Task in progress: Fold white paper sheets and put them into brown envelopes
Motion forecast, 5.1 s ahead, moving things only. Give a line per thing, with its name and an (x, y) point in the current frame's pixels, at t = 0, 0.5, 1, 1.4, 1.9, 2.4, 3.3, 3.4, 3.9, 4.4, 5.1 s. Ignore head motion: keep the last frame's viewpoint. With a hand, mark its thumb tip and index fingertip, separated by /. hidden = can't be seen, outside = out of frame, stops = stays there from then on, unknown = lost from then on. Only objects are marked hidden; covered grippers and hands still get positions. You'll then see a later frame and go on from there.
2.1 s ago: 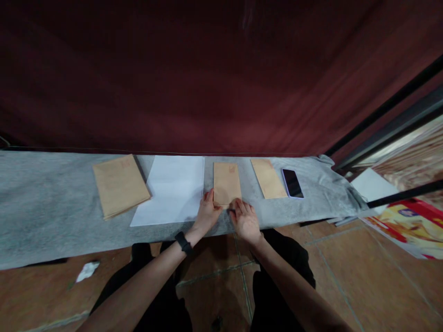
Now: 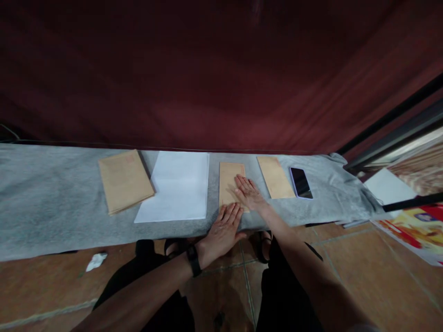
brown envelope: (233, 185) (233, 186) (232, 186) (233, 186) (233, 186) (234, 186) (234, 183) (234, 183) (230, 177) stops
left hand: (245, 234)/(243, 211) (242, 236)/(244, 211) (243, 238)/(244, 215) (242, 239)/(242, 221) (239, 232)/(239, 211) (234, 219)/(235, 201) (248, 205)/(245, 189) (248, 207)/(246, 189) (248, 202)/(244, 183) (233, 197)/(248, 186) (236, 196)/(239, 185)
right hand: (236, 191)/(235, 179) (231, 181)/(231, 171) (227, 205)/(220, 197) (232, 215)/(229, 199) (235, 225)/(237, 205) (239, 221)/(242, 203) (248, 195)/(246, 194) (248, 196)/(246, 197) (243, 193)/(241, 186) (246, 189)/(245, 183) (241, 197)/(238, 186)

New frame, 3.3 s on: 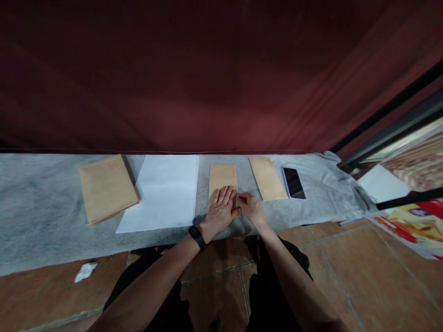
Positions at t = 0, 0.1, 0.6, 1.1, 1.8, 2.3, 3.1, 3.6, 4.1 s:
left hand: (238, 209)/(236, 192) (239, 211)/(236, 193) (238, 206)/(234, 186) (222, 201)/(238, 190) (226, 200)/(230, 188) (229, 190)/(234, 179) (233, 183)/(236, 174) (234, 203)/(235, 187) (235, 213)/(233, 194)
right hand: (239, 198)/(238, 198) (239, 199)/(237, 200) (234, 196)/(232, 190) (237, 192)/(236, 186) (231, 201)/(228, 190) (230, 203)/(232, 188) (235, 202)/(230, 189) (239, 197)/(230, 193) (237, 196)/(232, 191)

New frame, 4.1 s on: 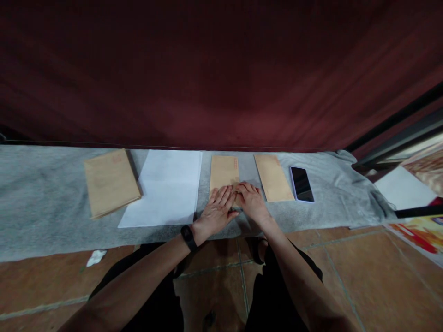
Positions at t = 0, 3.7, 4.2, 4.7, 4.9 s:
left hand: (237, 213)/(236, 193) (237, 220)/(237, 202) (234, 221)/(233, 201) (231, 214)/(231, 198) (231, 199)/(235, 189)

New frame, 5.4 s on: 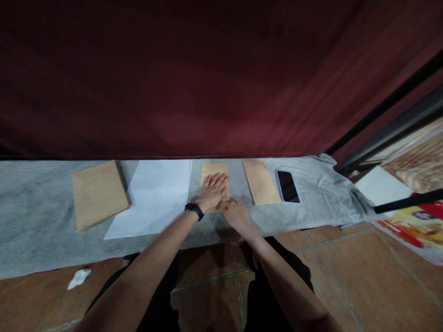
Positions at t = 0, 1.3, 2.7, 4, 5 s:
brown envelope: (215, 186) (213, 188) (214, 187) (215, 179) (260, 182)
left hand: (225, 189)/(229, 179) (228, 233)/(227, 210) (215, 215)/(215, 200) (217, 206)/(216, 199) (189, 197)/(188, 195)
right hand: (227, 206)/(224, 209) (234, 208)/(233, 205) (227, 204)/(229, 198) (222, 204)/(223, 206) (265, 199)/(267, 203)

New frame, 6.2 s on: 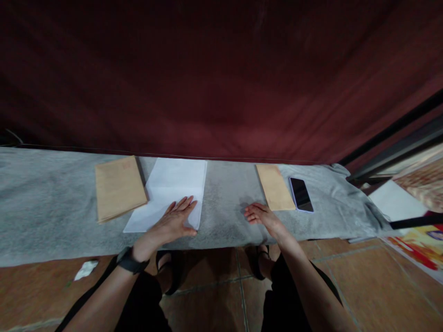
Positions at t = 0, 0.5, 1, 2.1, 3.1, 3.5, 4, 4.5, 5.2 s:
white paper sheet: (172, 193) (172, 194) (173, 194) (174, 194) (239, 189) (238, 192) (235, 196) stops
left hand: (192, 231)/(196, 204) (188, 231)/(197, 207) (190, 229)/(198, 209) (198, 216)/(185, 217) (211, 197)/(216, 195) (205, 196)/(213, 192) (206, 199)/(212, 191) (229, 210)/(228, 197) (230, 213)/(232, 199)
right hand: (248, 207)/(246, 211) (247, 208)/(245, 212) (242, 209)/(242, 212) (231, 209)/(232, 213) (255, 200)/(255, 198) (255, 203)/(253, 202) (254, 206)/(255, 204) (252, 205)/(253, 195) (230, 202)/(230, 192)

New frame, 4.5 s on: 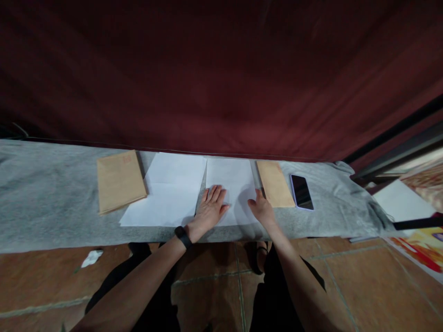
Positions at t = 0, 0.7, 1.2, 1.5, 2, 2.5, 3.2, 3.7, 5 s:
left hand: (227, 206)/(227, 193) (228, 209)/(230, 195) (223, 204)/(221, 190) (234, 229)/(236, 211) (222, 222)/(230, 217) (219, 223)/(230, 216) (228, 203)/(229, 190) (224, 193)/(223, 178) (235, 172)/(232, 164)
right hand: (251, 202)/(253, 192) (229, 198)/(229, 188) (235, 199)/(242, 187) (236, 199)/(242, 187) (236, 199)/(241, 187) (235, 200)/(238, 188) (232, 196)/(233, 185) (235, 189)/(240, 178) (240, 188)/(246, 178)

